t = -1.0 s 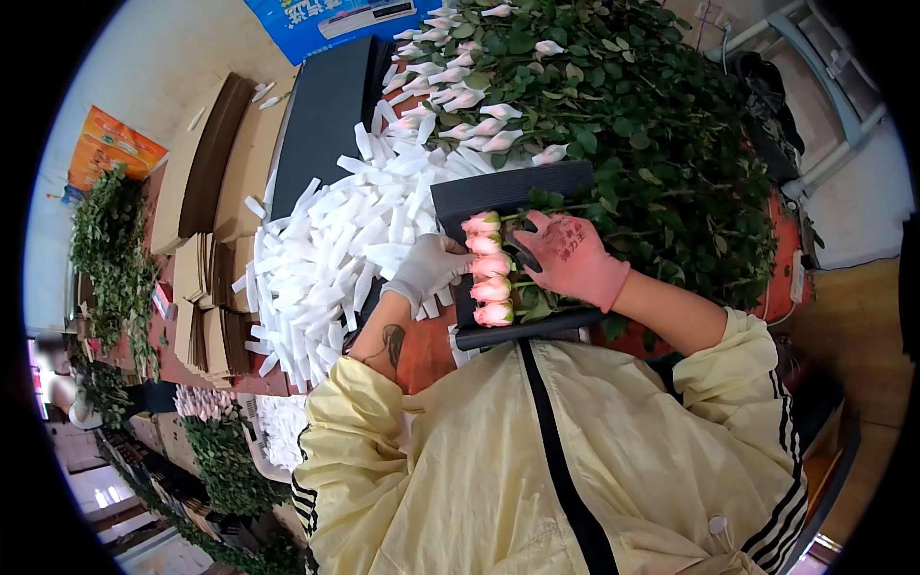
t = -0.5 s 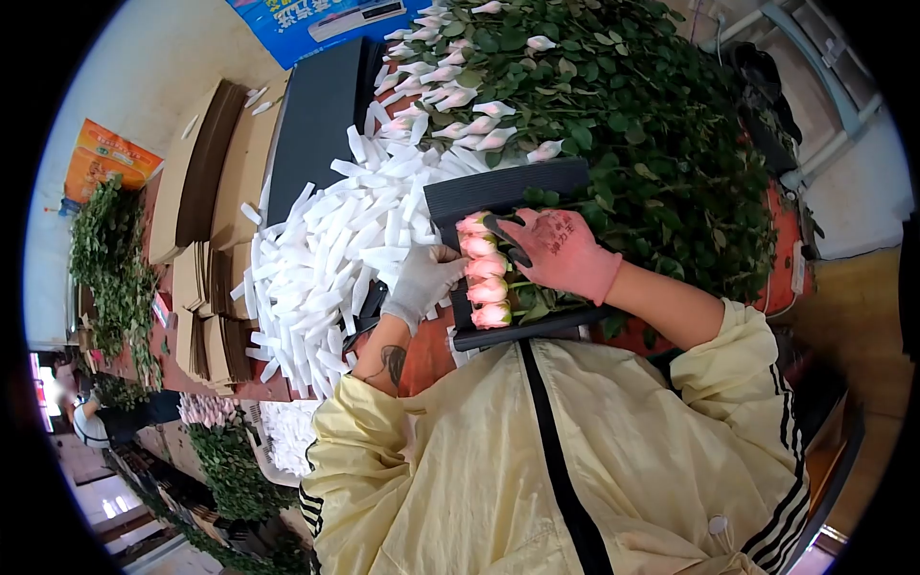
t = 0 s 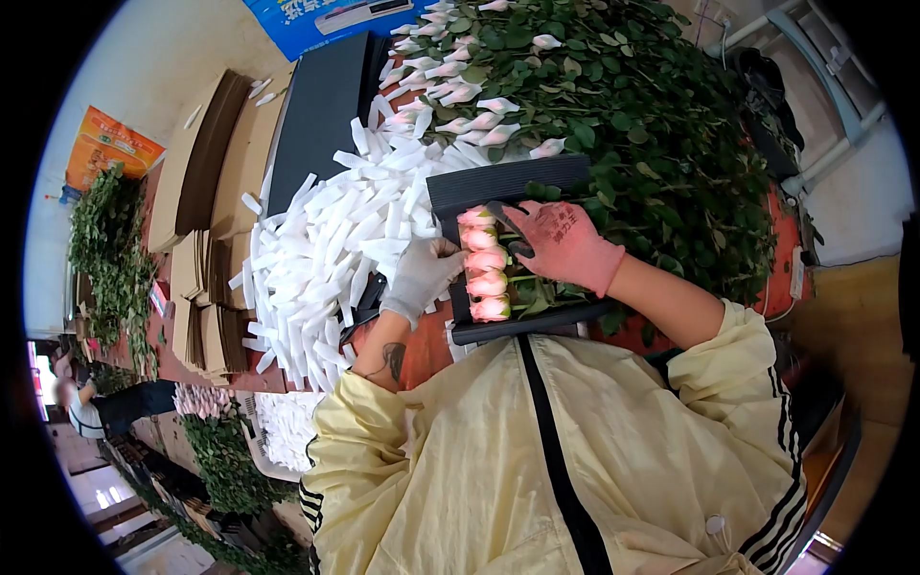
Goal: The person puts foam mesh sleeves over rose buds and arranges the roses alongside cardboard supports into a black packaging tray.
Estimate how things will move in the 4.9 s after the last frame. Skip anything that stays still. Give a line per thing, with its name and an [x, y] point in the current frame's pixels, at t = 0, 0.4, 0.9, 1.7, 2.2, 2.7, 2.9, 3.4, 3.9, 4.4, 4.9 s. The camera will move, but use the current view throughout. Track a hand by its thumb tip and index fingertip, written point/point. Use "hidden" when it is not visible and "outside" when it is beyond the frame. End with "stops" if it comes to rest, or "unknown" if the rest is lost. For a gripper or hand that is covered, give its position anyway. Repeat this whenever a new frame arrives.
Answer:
left hand: [465, 256]/[457, 263] [442, 269]/[441, 263] [491, 345]/[497, 314] [501, 344]/[490, 293] [467, 312]/[452, 251] [468, 318]/[451, 245] [469, 318]/[453, 236] [470, 315]/[455, 233] [472, 316]/[457, 233] [502, 305]/[486, 260] [516, 322]/[490, 267]
right hand: [521, 257]/[507, 209] [528, 272]/[522, 239] [529, 302]/[524, 278] [517, 267]/[510, 249] [522, 262]/[520, 251] [517, 264]/[514, 253] [519, 266]/[514, 249] [515, 263]/[502, 247] [516, 263]/[509, 251] [510, 257]/[513, 250] [511, 242]/[508, 230]

